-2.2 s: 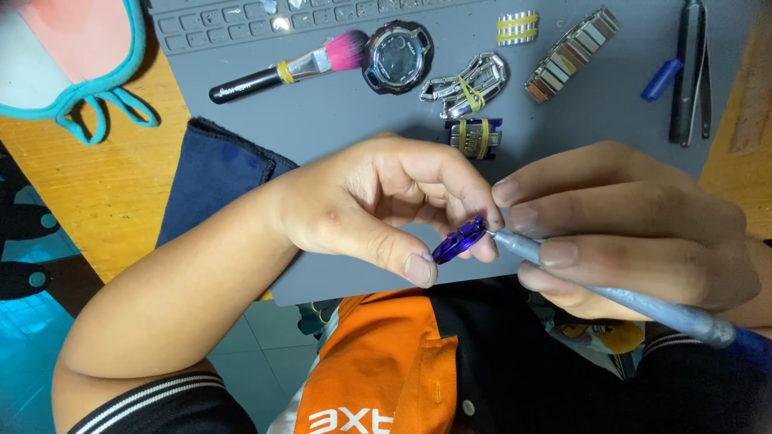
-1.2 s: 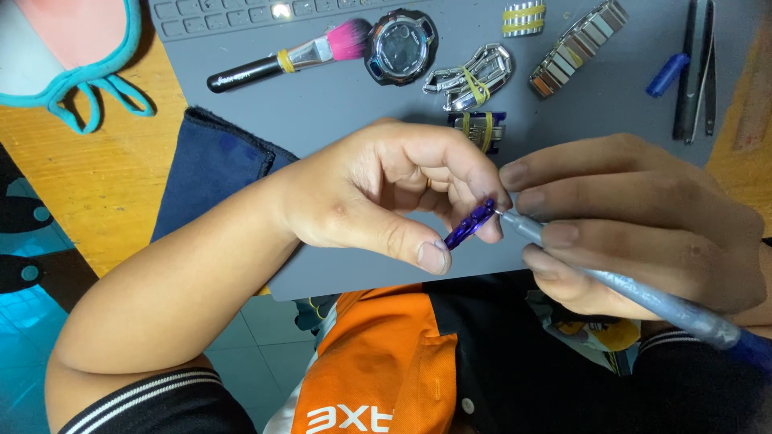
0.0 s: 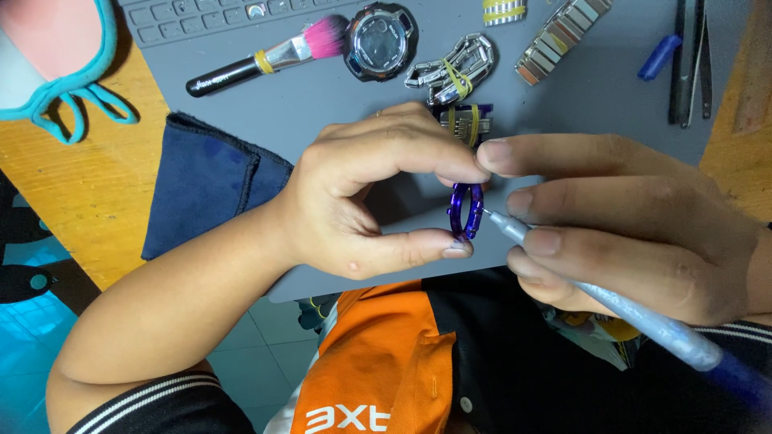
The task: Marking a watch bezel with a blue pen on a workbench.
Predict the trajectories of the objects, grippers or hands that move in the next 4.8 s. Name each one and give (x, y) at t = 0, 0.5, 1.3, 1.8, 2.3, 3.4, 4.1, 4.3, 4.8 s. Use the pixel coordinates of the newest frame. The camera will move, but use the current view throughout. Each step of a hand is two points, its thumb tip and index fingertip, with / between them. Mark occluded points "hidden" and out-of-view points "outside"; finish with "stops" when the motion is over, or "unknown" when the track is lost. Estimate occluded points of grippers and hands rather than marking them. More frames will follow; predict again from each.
purple-blue watch bezel: (466, 210) (468, 210) (466, 210) (458, 207) (455, 182) stops
grey and blue marker pen: (632, 313) (629, 309) (623, 306) (626, 285) (623, 260) (639, 280) (635, 274) stops
left hand: (468, 247)/(479, 172) (465, 244)/(479, 175) (463, 242)/(475, 170) (466, 239)/(470, 169) (472, 219)/(460, 139) (466, 219)/(465, 142) stops
right hand: (517, 262)/(545, 249) (521, 274)/(538, 249) (509, 247)/(538, 247) (526, 271)/(577, 250) (536, 229)/(549, 205) (517, 222)/(539, 211) (512, 220)/(533, 204) (516, 221)/(537, 202) (508, 215)/(536, 204)

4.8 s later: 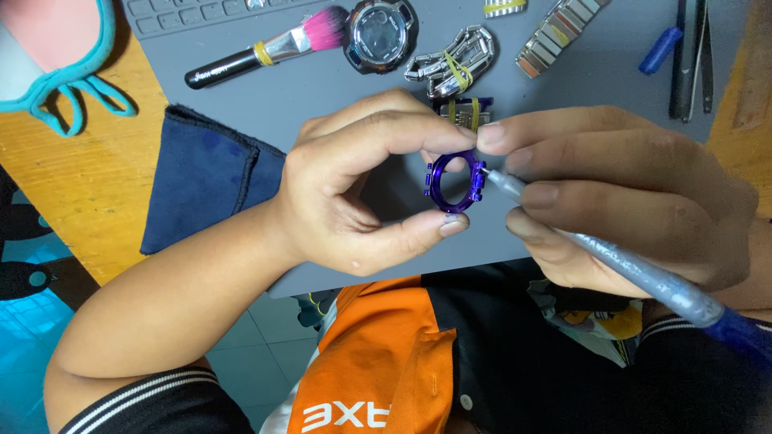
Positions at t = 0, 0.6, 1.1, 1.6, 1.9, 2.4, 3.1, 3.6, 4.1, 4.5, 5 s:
purple-blue watch bezel: (455, 181) (453, 181) (454, 182) (453, 180) (451, 180) (452, 182) (449, 178) (458, 175) (456, 167) (455, 170) (466, 159)
grey and blue marker pen: (632, 268) (628, 268) (630, 268) (628, 267) (625, 264) (624, 266) (623, 258) (661, 186) (688, 194) (690, 190) (688, 198)
left hand: (465, 217)/(463, 138) (463, 216)/(461, 136) (463, 218)/(461, 139) (459, 214)/(462, 137) (462, 215)/(458, 136) (459, 221)/(456, 139) (459, 216)/(457, 135) (473, 216)/(459, 134) (470, 196)/(453, 120) (474, 205)/(452, 122) (483, 190)/(473, 115)
right hand: (507, 211)/(536, 199) (509, 223)/(531, 203) (510, 218)/(531, 201) (515, 220)/(530, 202) (515, 220)/(525, 197) (517, 226)/(530, 205) (518, 226)/(532, 202) (580, 168)/(601, 142) (592, 186)/(590, 145) (594, 178)/(596, 140) (564, 189)/(588, 145)

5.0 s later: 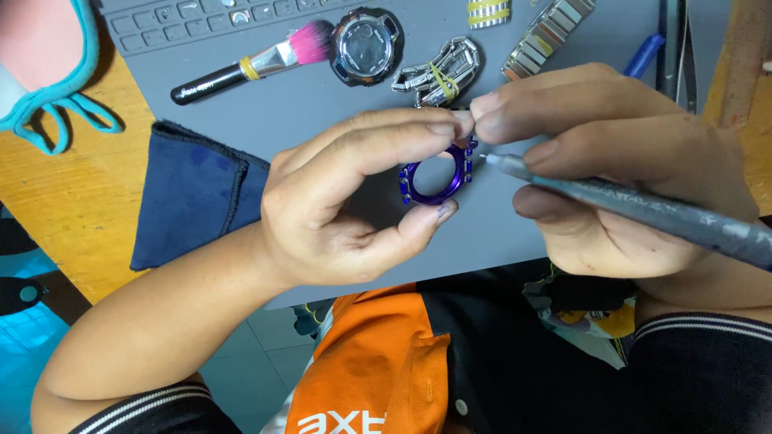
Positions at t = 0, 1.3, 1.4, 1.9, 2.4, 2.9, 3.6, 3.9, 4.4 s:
purple-blue watch bezel: (435, 172) (429, 163) (428, 165) (435, 170) (442, 168) (445, 169) (442, 167) (441, 166) (427, 152)
grey and blue marker pen: (637, 206) (582, 254) (592, 247) (618, 196) (633, 184) (631, 183) (628, 192) (626, 190) (640, 192)
left hand: (454, 201)/(440, 132) (442, 187)/(430, 135) (445, 191)/(429, 136) (463, 203)/(433, 125) (467, 203)/(442, 123) (469, 204)/(444, 124) (467, 202)/(442, 122) (465, 201)/(440, 120) (423, 194)/(441, 119)
right hand: (528, 199)/(547, 158) (480, 198)/(486, 165) (486, 190)/(491, 160) (502, 185)/(524, 153) (508, 192)/(532, 142) (509, 185)/(536, 145) (510, 191)/(535, 154) (511, 189)/(533, 149) (530, 203)/(547, 152)

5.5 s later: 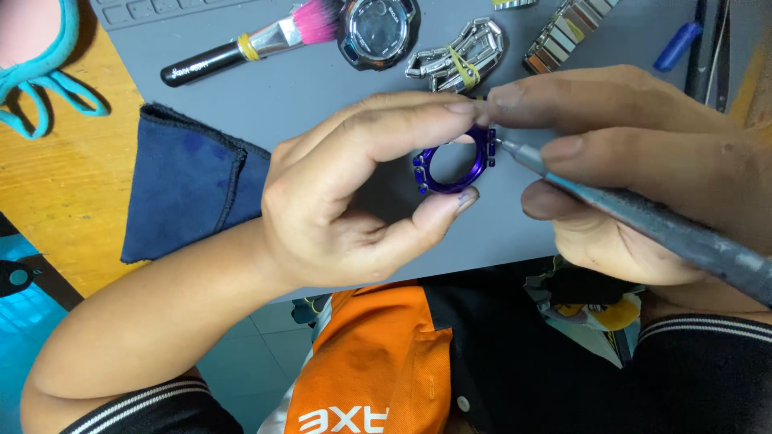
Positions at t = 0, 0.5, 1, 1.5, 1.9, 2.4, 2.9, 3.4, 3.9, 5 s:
purple-blue watch bezel: (455, 162) (453, 156) (452, 158) (448, 165) (444, 169) (439, 170) (438, 170) (444, 171) stops
grey and blue marker pen: (642, 217) (630, 235) (610, 267) (577, 278) (564, 285) (582, 272) (608, 263) (628, 262) (653, 245) (641, 250)
left hand: (474, 192)/(457, 115) (464, 184)/(455, 119) (473, 178)/(451, 128) (467, 187)/(443, 135) (465, 190)/(440, 142) (457, 185)/(436, 148) (461, 189)/(436, 147) (467, 192)/(442, 151) (468, 192)/(445, 148) (469, 196)/(449, 148)
right hand: (537, 195)/(556, 156) (515, 190)/(535, 158) (493, 186)/(515, 164) (484, 200)/(503, 181) (493, 195)/(485, 189) (476, 195)/(493, 179) (485, 199)/(501, 173) (498, 203)/(510, 168) (494, 193)/(523, 162) (499, 195)/(517, 160)

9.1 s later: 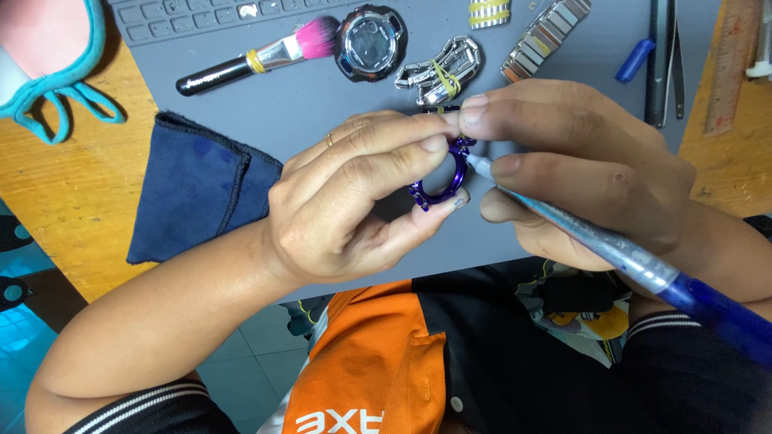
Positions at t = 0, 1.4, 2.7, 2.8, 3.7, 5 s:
purple-blue watch bezel: (440, 175) (442, 172) (457, 170) (456, 170) (449, 165) (445, 166)
grey and blue marker pen: (618, 251) (635, 207) (667, 248) (657, 256) (620, 264) (607, 272)
left hand: (458, 194)/(436, 148) (460, 190)/(434, 141) (470, 209)/(454, 134) (471, 205)/(451, 132) (471, 197)/(444, 131) (465, 192)/(443, 135)
right hand: (486, 211)/(504, 174) (499, 198)/(533, 167) (520, 228)/(547, 183) (511, 228)/(545, 188) (488, 206)/(500, 177) (493, 224)/(514, 182)

